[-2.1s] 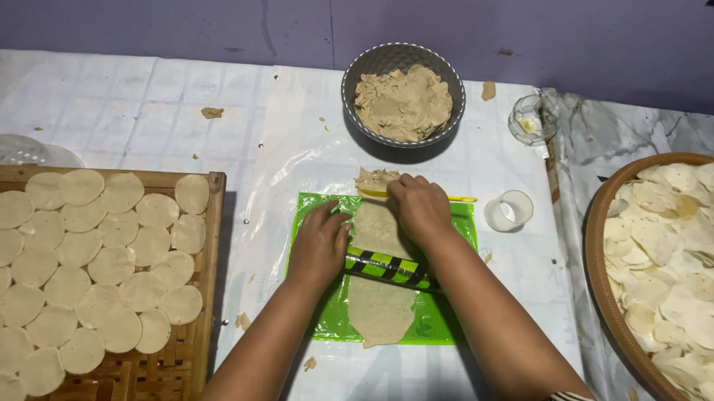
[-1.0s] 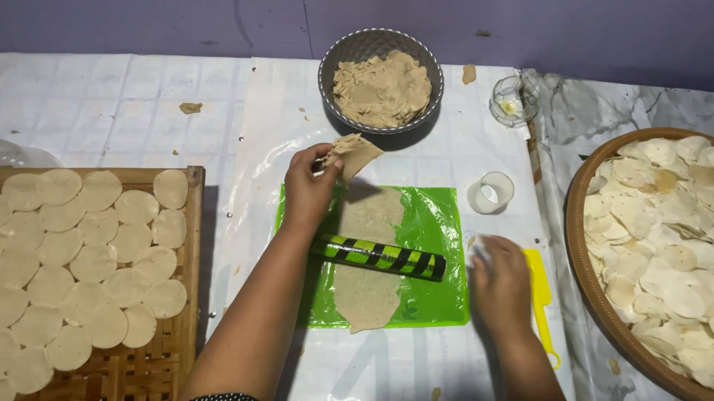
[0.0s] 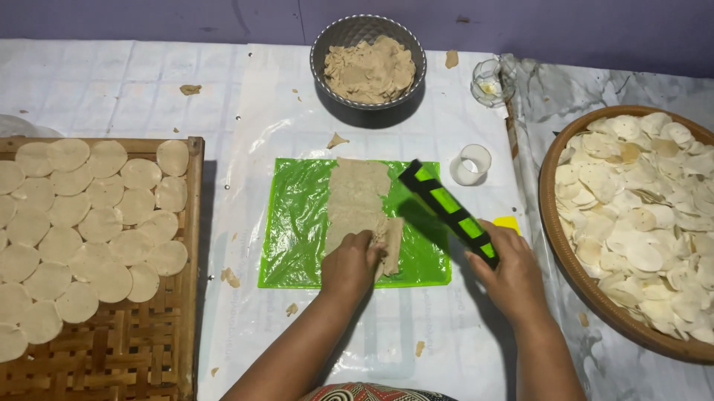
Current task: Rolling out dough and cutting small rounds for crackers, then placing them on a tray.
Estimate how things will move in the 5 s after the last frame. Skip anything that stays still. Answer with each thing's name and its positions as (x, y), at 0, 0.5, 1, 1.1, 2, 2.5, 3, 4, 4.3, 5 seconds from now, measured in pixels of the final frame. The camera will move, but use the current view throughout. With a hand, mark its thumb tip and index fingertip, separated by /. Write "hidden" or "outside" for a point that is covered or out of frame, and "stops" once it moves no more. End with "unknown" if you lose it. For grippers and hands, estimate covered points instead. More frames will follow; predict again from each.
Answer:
green and black striped rolling pin: (451, 213) (403, 244) (389, 225) (395, 234) (394, 296) (388, 225) (382, 227) (375, 186) (374, 180) (370, 140)
folded dough scrap: (387, 244) (397, 224) (397, 224) (397, 224) hidden hidden hidden hidden hidden hidden
left hand: (381, 249)/(371, 237) (357, 229)/(350, 210) (348, 190)/(342, 166) (352, 210)/(344, 186) (355, 306)/(357, 280) (357, 211)/(345, 191) (350, 224)/(340, 201) (346, 162)/(337, 153) (345, 159)/(334, 136) (361, 147)/(347, 123)
right hand: (467, 261)/(479, 223) (405, 252)/(415, 222) (394, 198)/(411, 179) (400, 222)/(418, 199) (432, 308)/(424, 275) (405, 217)/(420, 197) (399, 232)/(416, 205) (393, 162)/(402, 151) (393, 159)/(404, 143) (394, 129)/(396, 132)

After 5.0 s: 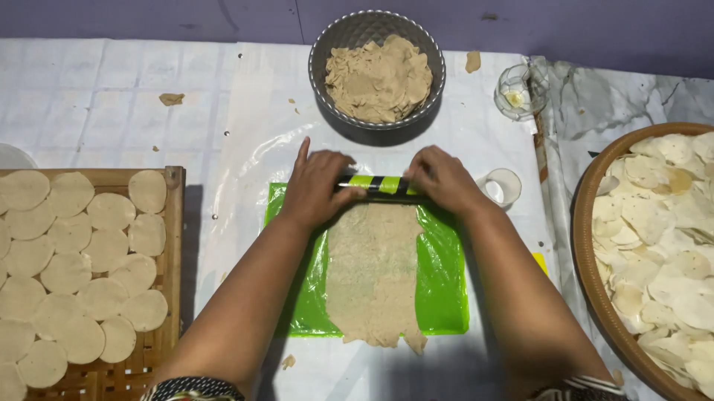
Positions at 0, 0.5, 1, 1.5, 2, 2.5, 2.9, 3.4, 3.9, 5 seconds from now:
green and black striped rolling pin: (382, 187) (380, 248) (377, 207) (372, 214) (367, 212) (375, 182) (366, 239) (366, 190) (361, 203) (364, 242)
yellow plastic spatula: (540, 263) (540, 263) (540, 263) (540, 263) (540, 263) (540, 263) (540, 263) (540, 263) (540, 263) (538, 287)
left hand: (371, 197)/(354, 163) (353, 261)/(350, 227) (348, 167)/(337, 141) (343, 189)/(335, 163) (336, 217)/(327, 187) (349, 198)/(340, 166) (332, 250)/(329, 218) (333, 148)/(316, 124) (334, 180)/(319, 151) (330, 248)/(318, 214)
right hand: (410, 172)/(412, 172) (404, 264)/(410, 235) (399, 167)/(421, 144) (395, 197)/(417, 174) (393, 225)/(420, 192) (397, 202)/(410, 151) (405, 254)/(403, 226) (389, 144)/(414, 126) (388, 178)/(413, 155) (526, 285)/(529, 274)

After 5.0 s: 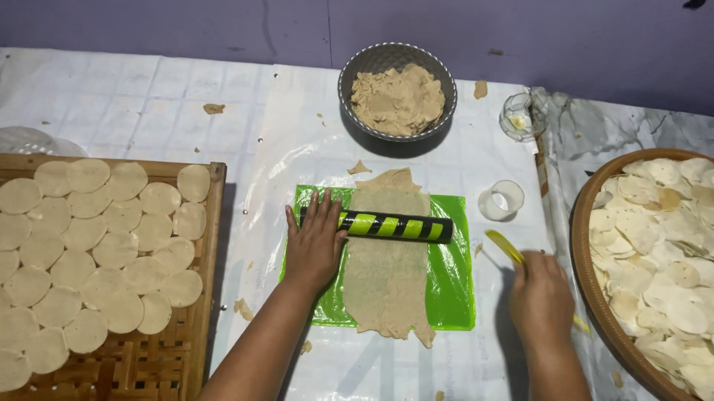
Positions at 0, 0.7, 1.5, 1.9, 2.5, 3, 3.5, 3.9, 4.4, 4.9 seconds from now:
green and black striped rolling pin: (377, 225) (366, 236) (362, 250) (366, 255) (379, 303) (387, 338) outside (336, 307) (281, 296) (265, 292)
yellow plastic spatula: (532, 277) (436, 191) (450, 313) (506, 302) (506, 302) (506, 302) (506, 302) (502, 309) (388, 367) (483, 394)
left hand: (346, 230)/(336, 200) (336, 242)/(332, 225) (330, 350)/(339, 338) (323, 272)/(326, 243) (370, 325)/(354, 280) (352, 307)/(351, 273) outside/(351, 379) (307, 368)/(287, 339) (287, 342)/(260, 323) (268, 340)/(240, 320)
right hand: (521, 269)/(523, 259) (417, 189)/(413, 190) (427, 324)/(418, 315) (435, 278)/(426, 247) (419, 314)/(417, 277) (416, 308)/(424, 278) (457, 386)/(447, 353) (518, 364)/(516, 333) (386, 386)/(393, 388) (489, 389)/(483, 375)

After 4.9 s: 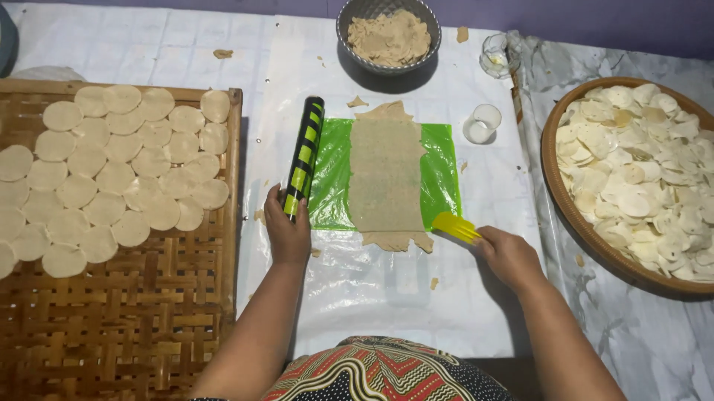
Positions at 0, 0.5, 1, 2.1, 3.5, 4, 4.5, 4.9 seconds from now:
green and black striped rolling pin: (303, 158) (302, 153) (302, 149) (306, 149) (331, 147) (435, 183) (428, 173) (419, 159)
yellow plastic spatula: (477, 239) (469, 227) (469, 227) (469, 227) (477, 237) (495, 250) (509, 261) (509, 261)
ragged dough strip: (397, 241) (393, 234) (380, 233) (421, 204) (421, 204) hidden hidden hidden
left hand: (305, 202)/(281, 187) (285, 192)/(268, 183) (286, 190)/(269, 179) (288, 192)/(271, 181) (327, 189)/(303, 172) (398, 211)/(399, 177) (411, 163)/(409, 147) (403, 134)/(392, 116)
right hand: (483, 243)/(477, 238) (422, 242)/(435, 241) (400, 231)/(410, 234) (417, 156)/(414, 149) (467, 237)/(485, 224) (477, 220)/(481, 174) (440, 165)/(450, 154) (434, 136)/(445, 124)

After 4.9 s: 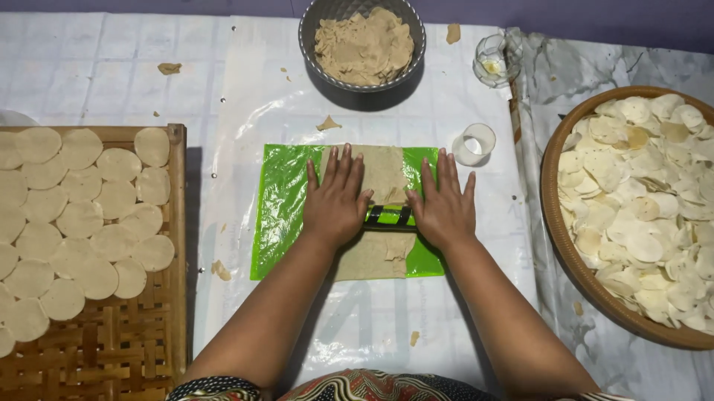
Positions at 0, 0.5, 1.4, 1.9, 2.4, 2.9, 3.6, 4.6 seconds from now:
green and black striped rolling pin: (390, 218) (395, 268) (397, 207) (396, 172) (391, 155) (392, 191) (387, 179) (394, 167)
left hand: (371, 187)/(360, 159) (358, 287)/(356, 256) (374, 184)/(363, 154) (386, 134)/(370, 114) (391, 165)/(373, 130) (368, 198)/(371, 164) (368, 158)/(353, 130) (373, 172)/(367, 138)
right hand: (409, 186)/(424, 163) (437, 296)/(438, 263) (420, 196)/(437, 174) (412, 141)/(426, 128) (408, 143)/(430, 130) (421, 199)/(416, 168) (404, 171)/(426, 146) (434, 183)/(435, 148)

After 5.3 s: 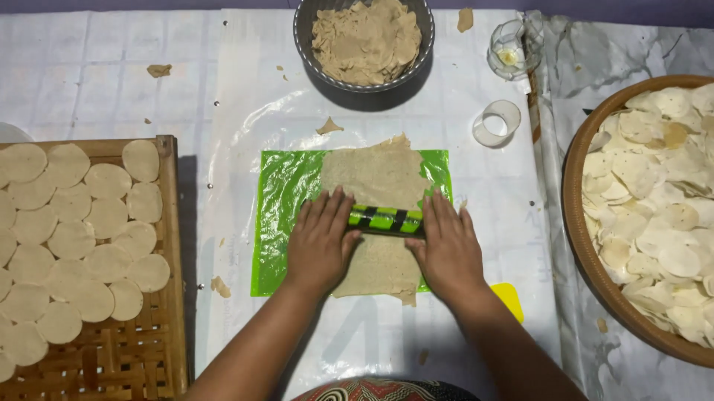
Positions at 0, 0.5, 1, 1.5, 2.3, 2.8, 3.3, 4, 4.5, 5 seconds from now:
green and black striped rolling pin: (386, 221) (388, 248) (378, 311) (339, 237) (311, 234) stops
yellow plastic spatula: (509, 303) (509, 303) (509, 303) (496, 307) (419, 63) (389, 48) (388, 62) (386, 46) (371, 53) (386, 75)
lump of dough: hidden hidden hidden hidden hidden hidden hidden (345, 22) (317, 32) (314, 29)
left hand: (360, 232)/(352, 197) (359, 217)/(351, 185) (333, 335)/(339, 306) (316, 295)/(291, 271) (315, 74)/(277, 61) (307, 72)/(289, 45) (307, 66)/(285, 43) (308, 66)/(279, 37) (308, 63)/(306, 38) (325, 53)/(310, 27)
right hand: (405, 235)/(424, 200) (416, 212)/(431, 184) (408, 344)/(421, 307) (502, 335)/(500, 303) (412, 55)/(421, 64) (367, 44)/(384, 51) (359, 50)/(363, 44) (367, 31)/(376, 35) (353, 31)/(352, 46) (370, 51)/(367, 64)

